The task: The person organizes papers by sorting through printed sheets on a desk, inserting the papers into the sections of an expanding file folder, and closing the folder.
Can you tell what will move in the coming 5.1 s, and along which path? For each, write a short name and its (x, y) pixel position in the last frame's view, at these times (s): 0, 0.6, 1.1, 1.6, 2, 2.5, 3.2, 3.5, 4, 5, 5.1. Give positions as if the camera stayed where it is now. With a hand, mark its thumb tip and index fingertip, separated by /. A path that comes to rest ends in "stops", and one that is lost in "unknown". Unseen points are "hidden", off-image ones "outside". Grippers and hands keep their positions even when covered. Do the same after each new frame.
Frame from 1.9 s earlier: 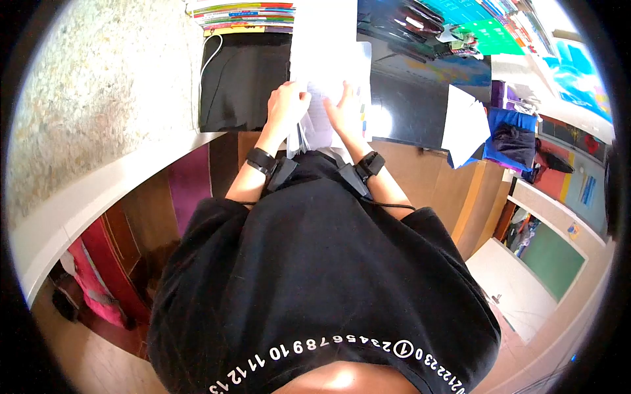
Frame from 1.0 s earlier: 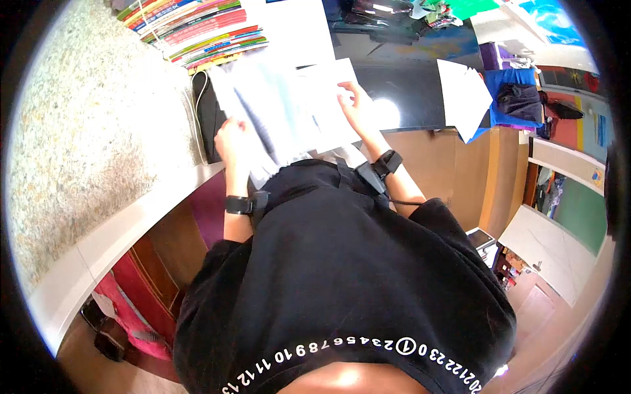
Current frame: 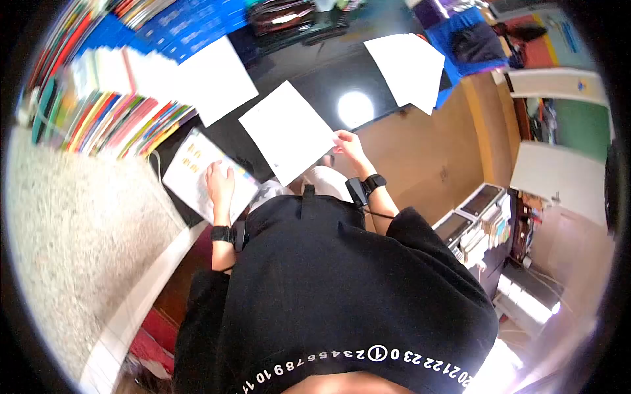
white printed worksheet with heading: (288, 132) (323, 104) (299, 109) (306, 111) (303, 114) (308, 101) stops
sheet of dense handwritten notes: (414, 72) (414, 72) (414, 72) (414, 72) (414, 72) (414, 72) (422, 70) (430, 77) (418, 59) (441, 69) (421, 55)
left hand: (228, 167)/(220, 162) (310, 124)/(310, 118) (289, 125)/(286, 122) (289, 132)/(284, 131) (292, 127)/(287, 137) (302, 121)/(294, 117) (344, 109)/(313, 103) (347, 110)/(320, 98) (372, 61)/(371, 68) (410, 79)/(411, 71) (405, 76)/(403, 71)
right hand: (334, 139)/(332, 137) (378, 134)/(379, 131) (401, 115)/(403, 110) (388, 132)/(391, 127) (401, 124)/(406, 121) (435, 97)/(444, 99) (427, 101)/(430, 102) (436, 106)/(435, 107) (441, 83)/(440, 82) (416, 70)/(412, 57) (412, 71)/(411, 59)

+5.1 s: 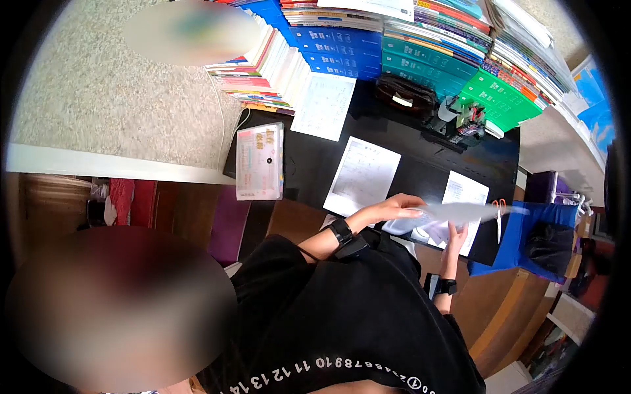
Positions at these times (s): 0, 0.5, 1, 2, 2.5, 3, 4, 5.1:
large folded worksheet: (323, 106) (323, 106) (326, 111) (336, 149) (335, 153) (314, 126) (357, 99) (365, 93)
sheet of dense handwritten notes: (463, 212) (446, 223) (424, 242) (415, 223) (421, 217) (431, 221) (441, 212) (416, 223)
left hand: (421, 216)/(427, 211) (337, 159)/(334, 148) (323, 149)/(323, 147) (354, 171)/(354, 169) (308, 148)/(296, 139) (270, 128)/(271, 121) (281, 101)/(282, 86) (290, 101)/(290, 81)
right hand: (450, 220)/(461, 211) (454, 252)/(462, 247) (430, 272)/(438, 268) (427, 254)/(432, 253) (433, 248)/(438, 245) (441, 250)/(449, 246) (439, 235)/(448, 234) (438, 230)/(447, 227)

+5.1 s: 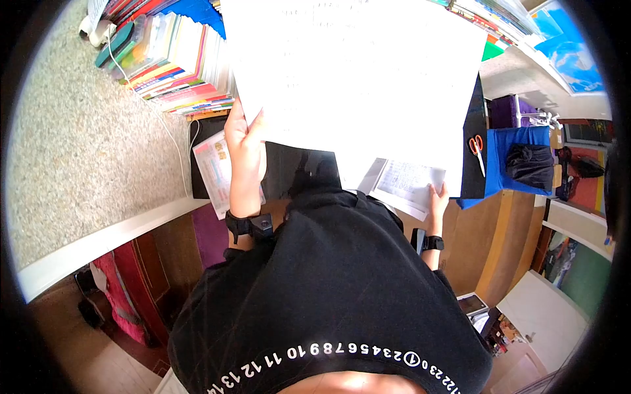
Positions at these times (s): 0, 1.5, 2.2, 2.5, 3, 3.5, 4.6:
large folded worksheet: (350, 77) (297, 139) (303, 151) (276, 150) stops
sheet of dense handwritten notes: (409, 184) (488, 206) (487, 197) (455, 152) (475, 160) (504, 169) (492, 212)
photocopied sheet with dark shadowed corner: hidden (447, 197) (442, 198) (421, 208) (412, 157) (379, 123) (386, 147)
photocopied sheet of notes: hidden hidden hidden hidden (430, 81) (380, 38) (375, 48)
left hand: (266, 108)/(256, 84) (273, 164)/(269, 158) (280, 150)/(275, 143) (383, 137)/(386, 134) (396, 144)/(394, 126) (355, 117)/(350, 100) (361, 129)/(355, 112)
right hand: (432, 185)/(439, 179) (480, 231)/(483, 232) (477, 226)/(478, 222) (459, 191)/(459, 183) (471, 200)/(471, 193) (488, 211)/(489, 202) (481, 246)/(483, 240)

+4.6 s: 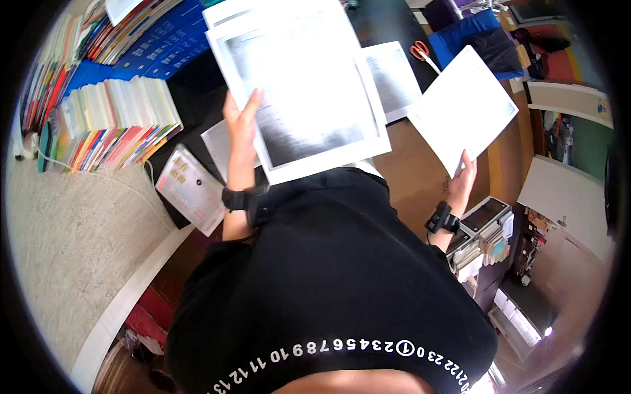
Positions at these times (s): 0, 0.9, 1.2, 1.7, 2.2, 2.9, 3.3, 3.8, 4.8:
sheet of dense handwritten notes: (462, 109) (435, 73) (415, 79) (417, 77) (427, 82) (524, 61) (549, 67) (545, 66) (420, 79)
photocopied sheet with dark shadowed corner: (298, 94) (324, 117) (333, 118) (337, 104) (398, 75) (420, 74) (445, 71) (410, 67) (327, 106)
photocopied sheet of notes: (232, 10) hidden hidden hidden hidden outside outside outside (287, 28)
left hand: (259, 90)/(249, 78) (299, 125)/(281, 122) (312, 136)/(291, 131) (313, 132)/(297, 129) (372, 95)/(355, 81) (390, 88)/(373, 73) (419, 82)/(408, 69) (384, 85)/(373, 82) (306, 121)/(289, 113)
right hand: (466, 151)/(466, 143) (434, 92)/(431, 88) (417, 91)/(419, 85) (413, 97)/(421, 96) (424, 95)/(425, 87) (481, 79)/(476, 68) (485, 83)/(478, 68) (487, 80)/(482, 69) (417, 98)/(416, 99)

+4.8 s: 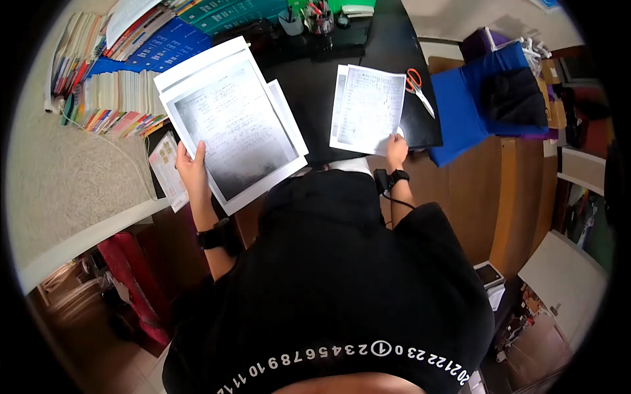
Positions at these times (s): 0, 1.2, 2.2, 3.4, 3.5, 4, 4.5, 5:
sheet of dense handwritten notes: (373, 110) (408, 75) (335, 37) stops
photocopied sheet with dark shadowed corner: (233, 130) (271, 102) (264, 105) (295, 135) (299, 134) (292, 129) (316, 111) (349, 113)
photocopied sheet of notes: (200, 59) hidden hidden hidden hidden hidden (323, 76) (254, 94)
photocopied sheet of notes: (339, 106) (339, 106) (363, 98) (372, 53) (380, 49) (419, 41) (424, 79) (419, 64)
left hand: (201, 142)/(195, 133) (240, 119)/(231, 111) (231, 124)/(223, 116) (273, 145)/(271, 137) (277, 143)/(276, 137) (270, 144)/(271, 139) (298, 132)/(292, 125) (234, 123)/(231, 114)
right hand: (392, 134)/(394, 136) (449, 117)/(447, 114) (393, 121)/(411, 116) (431, 121)/(430, 109) (437, 123)/(437, 111) (456, 121)/(461, 113) (445, 138)/(449, 131) (446, 130)/(451, 124)

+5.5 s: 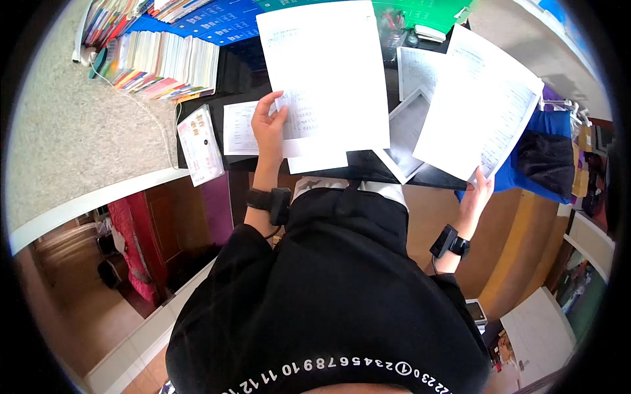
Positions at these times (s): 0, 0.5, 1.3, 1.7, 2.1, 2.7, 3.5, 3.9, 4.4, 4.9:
photocopied sheet of notes: (325, 79) (335, 74) (324, 93) (334, 95) (343, 94) (348, 82) (345, 90) (362, 114) (303, 111) (334, 118)
photocopied sheet of notes: (479, 104) (475, 107) (461, 103) (457, 101) (455, 107) (459, 112) (457, 108) (409, 135) hidden hidden
left hand: (287, 108)/(281, 93) (292, 104)/(285, 89) (280, 130)/(269, 110) (285, 135)/(275, 115) (293, 132)/(281, 110) (292, 121)/(282, 100) (294, 129)/(277, 106) (330, 132)/(322, 112) (285, 136)/(274, 122) (310, 134)/(300, 120)
right hand: (482, 167)/(483, 158) (479, 167)/(483, 156) (472, 167)/(473, 155) (469, 166)/(468, 154) (465, 168)/(463, 156) (466, 177)/(465, 164) (463, 168)/(461, 153) (402, 173)/(397, 157) (426, 153)/(440, 162) (423, 146)/(430, 146)

